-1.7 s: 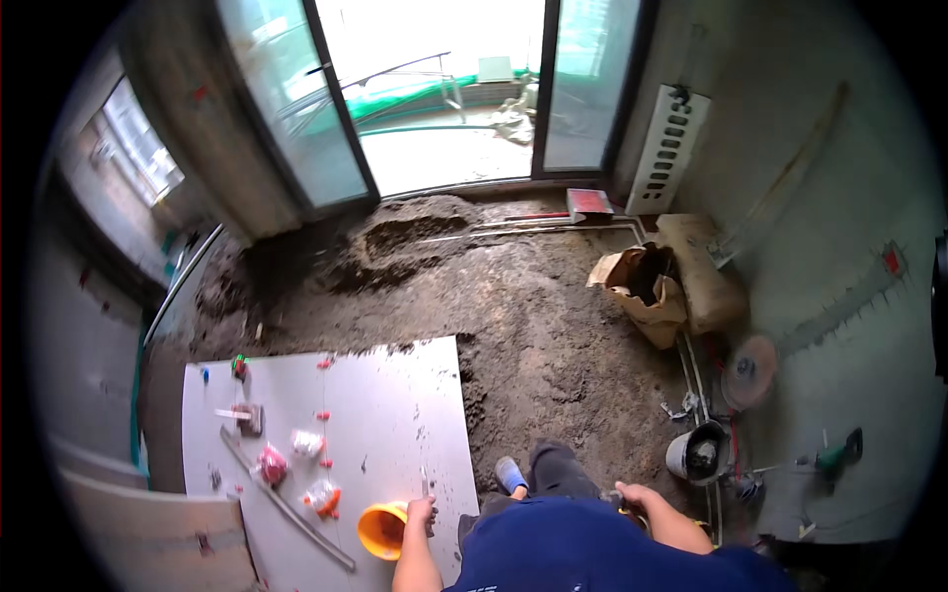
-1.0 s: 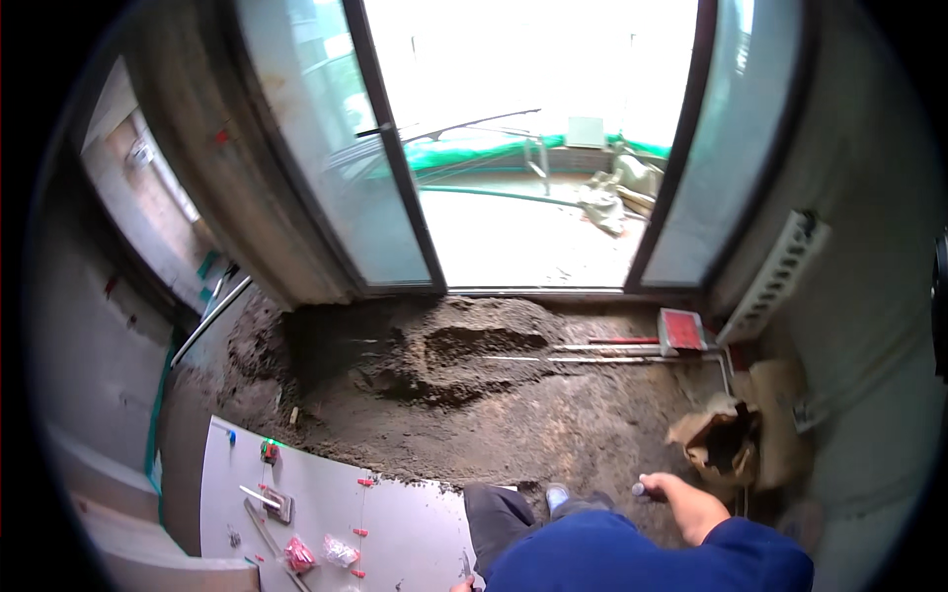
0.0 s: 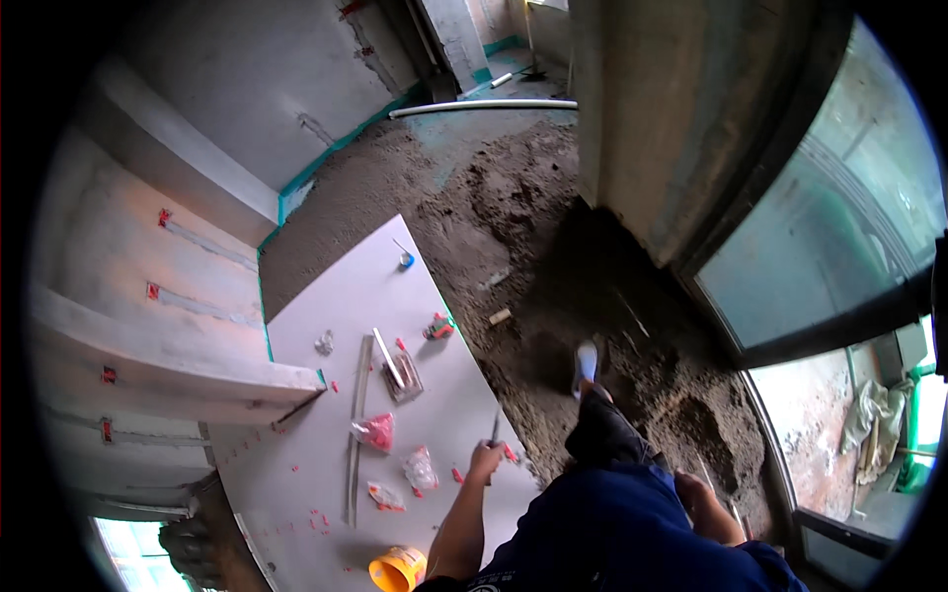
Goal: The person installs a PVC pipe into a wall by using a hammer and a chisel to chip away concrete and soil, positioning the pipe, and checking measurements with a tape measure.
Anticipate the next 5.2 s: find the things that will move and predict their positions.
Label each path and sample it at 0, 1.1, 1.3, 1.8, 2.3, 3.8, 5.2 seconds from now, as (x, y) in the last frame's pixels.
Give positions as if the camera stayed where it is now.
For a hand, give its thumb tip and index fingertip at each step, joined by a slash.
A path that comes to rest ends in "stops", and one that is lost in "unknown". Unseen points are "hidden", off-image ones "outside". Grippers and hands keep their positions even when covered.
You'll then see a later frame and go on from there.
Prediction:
steel chisel: (492, 447) (384, 233) (381, 173) (426, 96) (456, 75) (575, 125) (586, 124)
club hammer with wooden handle: hidden (546, 193) (541, 185) (516, 125) (497, 103) (580, 135) (577, 114)
long white PVC pipe with elbows: (496, 104) (496, 104) (496, 104) (496, 104) (496, 104) (569, 117) (578, 101)
left hand: (504, 441)/(500, 450) (396, 231)/(390, 238) (390, 168)/(385, 177) (430, 95)/(426, 100) (458, 75)/(453, 79) (566, 125)/(567, 123) (591, 124)/(588, 127)
right hand: (678, 468)/(667, 487) (542, 205)/(547, 207) (532, 195)/(535, 196) (502, 130)/(504, 132) (488, 99)/(489, 107) (572, 132)/(571, 136) (574, 112)/(584, 117)

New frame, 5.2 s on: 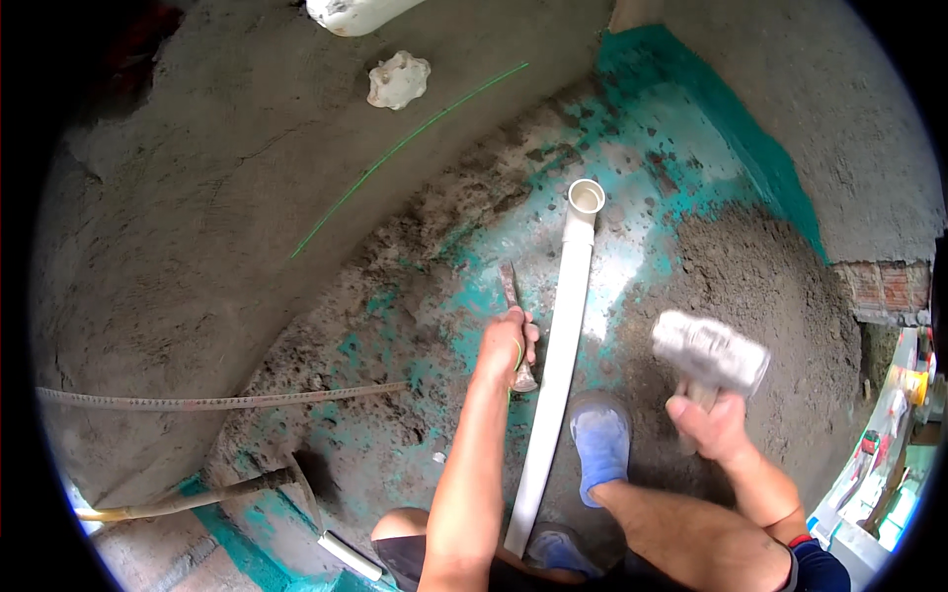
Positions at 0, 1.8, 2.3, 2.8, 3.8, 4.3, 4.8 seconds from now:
steel chisel: (515, 326) (507, 313) (502, 304) (513, 330) (511, 313) (495, 297) (504, 343)
club hammer with wooden handle: (702, 382) (573, 454) (563, 464) (597, 441) (575, 411) (580, 464) (595, 448)
left hand: (516, 305)/(531, 317) (510, 288)/(519, 289) (504, 278)/(511, 281) (513, 309)/(522, 312) (511, 297)/(513, 300) (492, 277)/(497, 281) (502, 322)/(514, 331)
right hand: (675, 400)/(683, 347) (568, 458)/(596, 443) (567, 466)/(574, 442) (603, 461)/(606, 428) (572, 455)/(584, 425) (581, 478)/(590, 443) (600, 469)/(604, 435)

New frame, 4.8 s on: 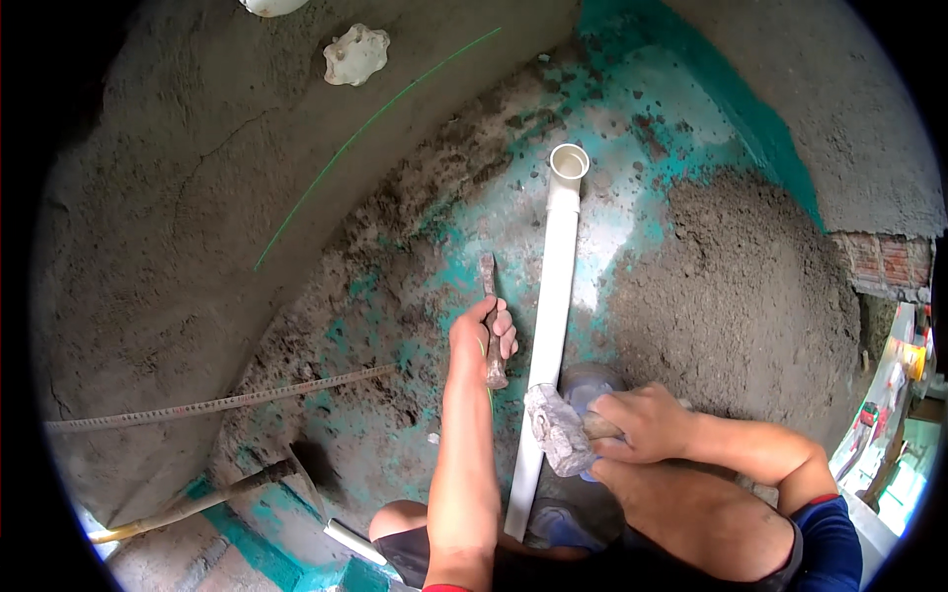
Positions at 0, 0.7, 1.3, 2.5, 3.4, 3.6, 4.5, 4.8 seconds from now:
steel chisel: (492, 320) (494, 306) (492, 302) (490, 300) (499, 292) (498, 292) (507, 287) (508, 287)
club hammer with wooden handle: (590, 426) (553, 397) (548, 413) (553, 474) (571, 462) (562, 407) (581, 449) (591, 452)
left hand: (489, 299)/(501, 307) (490, 279)/(497, 284) (495, 278)/(504, 284) (492, 277)/(500, 282) (497, 272)/(505, 278) (499, 272)/(508, 277) (500, 259)/(508, 264) (504, 254)/(510, 262)
right hand: (595, 447)/(598, 412) (561, 423)/(574, 397) (557, 439)/(569, 408) (558, 457)/(570, 435) (571, 452)/(576, 425) (559, 430)/(575, 400) (582, 440)/(583, 412) (581, 438)/(592, 408)

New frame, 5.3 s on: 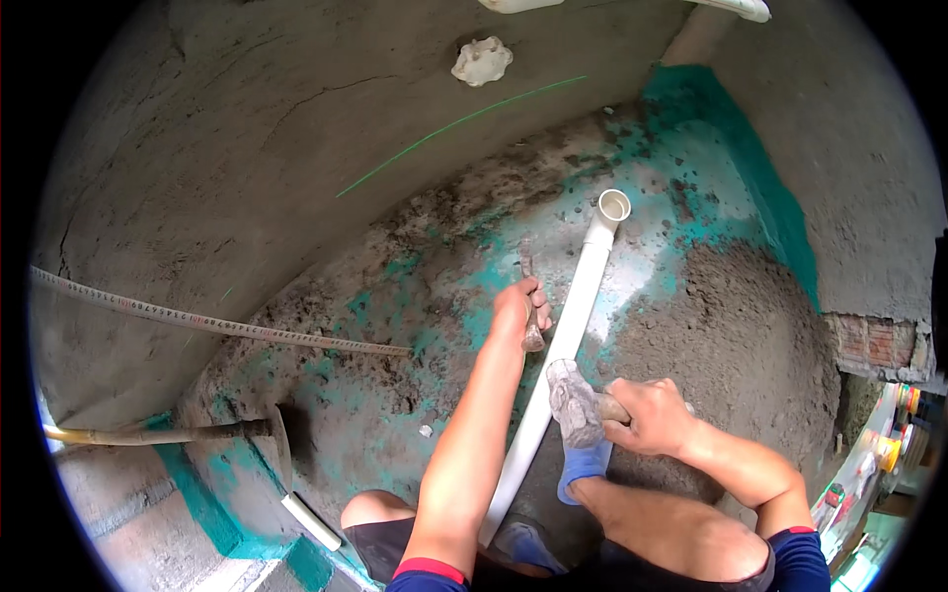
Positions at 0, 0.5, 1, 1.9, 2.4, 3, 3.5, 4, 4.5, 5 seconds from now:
club hammer with wooden handle: (604, 407) (585, 422) (589, 374) (577, 389) (576, 379) (572, 381) (580, 401) (571, 454) (569, 412) (575, 377)
right hand: (597, 429)/(617, 405) (585, 427)/(606, 409) (578, 399)/(600, 381) (577, 410)/(591, 387) (570, 416)/(588, 392) (572, 406)/(590, 386) (576, 432)/(589, 405) (576, 440)/(590, 417) (568, 424)/(590, 404) (575, 395)/(593, 379)

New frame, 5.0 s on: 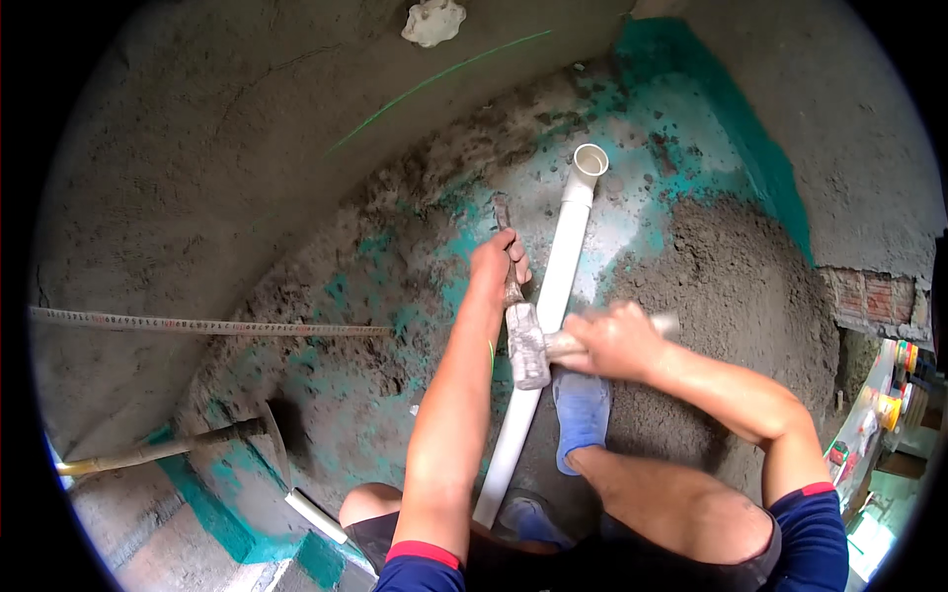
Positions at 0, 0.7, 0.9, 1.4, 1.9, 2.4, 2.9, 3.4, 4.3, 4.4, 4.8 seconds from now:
club hammer with wooden handle: (563, 342) (559, 421) (565, 356) (569, 331) (566, 407) (552, 401) (555, 355) (558, 339) (555, 349) (556, 406) (564, 325)
right hand: (565, 361)/(582, 343) (563, 402)/(577, 379) (570, 370)/(585, 351) (565, 373)/(578, 346) (563, 387)/(576, 362) (555, 393)/(568, 368) (555, 376)/(572, 353) (556, 361)/(572, 338) (559, 368)/(575, 345) (559, 391)/(574, 367) (563, 366)/(576, 340)

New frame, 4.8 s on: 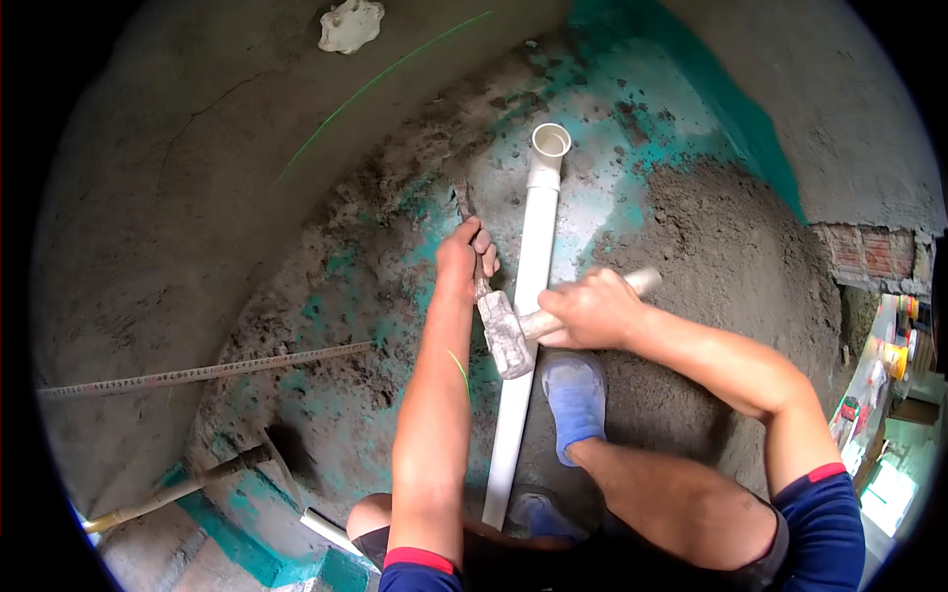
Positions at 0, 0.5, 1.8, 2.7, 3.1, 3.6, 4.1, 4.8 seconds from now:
steel chisel: (474, 241) (474, 243) (447, 271) (417, 267) (415, 254) (374, 202) (395, 204) hidden
club hammer with wooden handle: (542, 321) (550, 397) (570, 375) (576, 335) (571, 308) (582, 309) (586, 280) (367, 163)
left hand: (475, 220)/(482, 229) (475, 218)/(481, 226) (445, 250)/(462, 259) (419, 238)/(435, 237) (398, 213)/(418, 217) (317, 214)/(373, 189) (401, 183)/(410, 205) (417, 170)/(420, 166)
right hand: (546, 364)/(557, 335) (551, 379)/(563, 353) (566, 394)/(583, 369) (558, 356)/(581, 344) (552, 323)/(572, 324) (568, 315)/(576, 332) (567, 291)/(580, 295) (376, 200)/(419, 174)

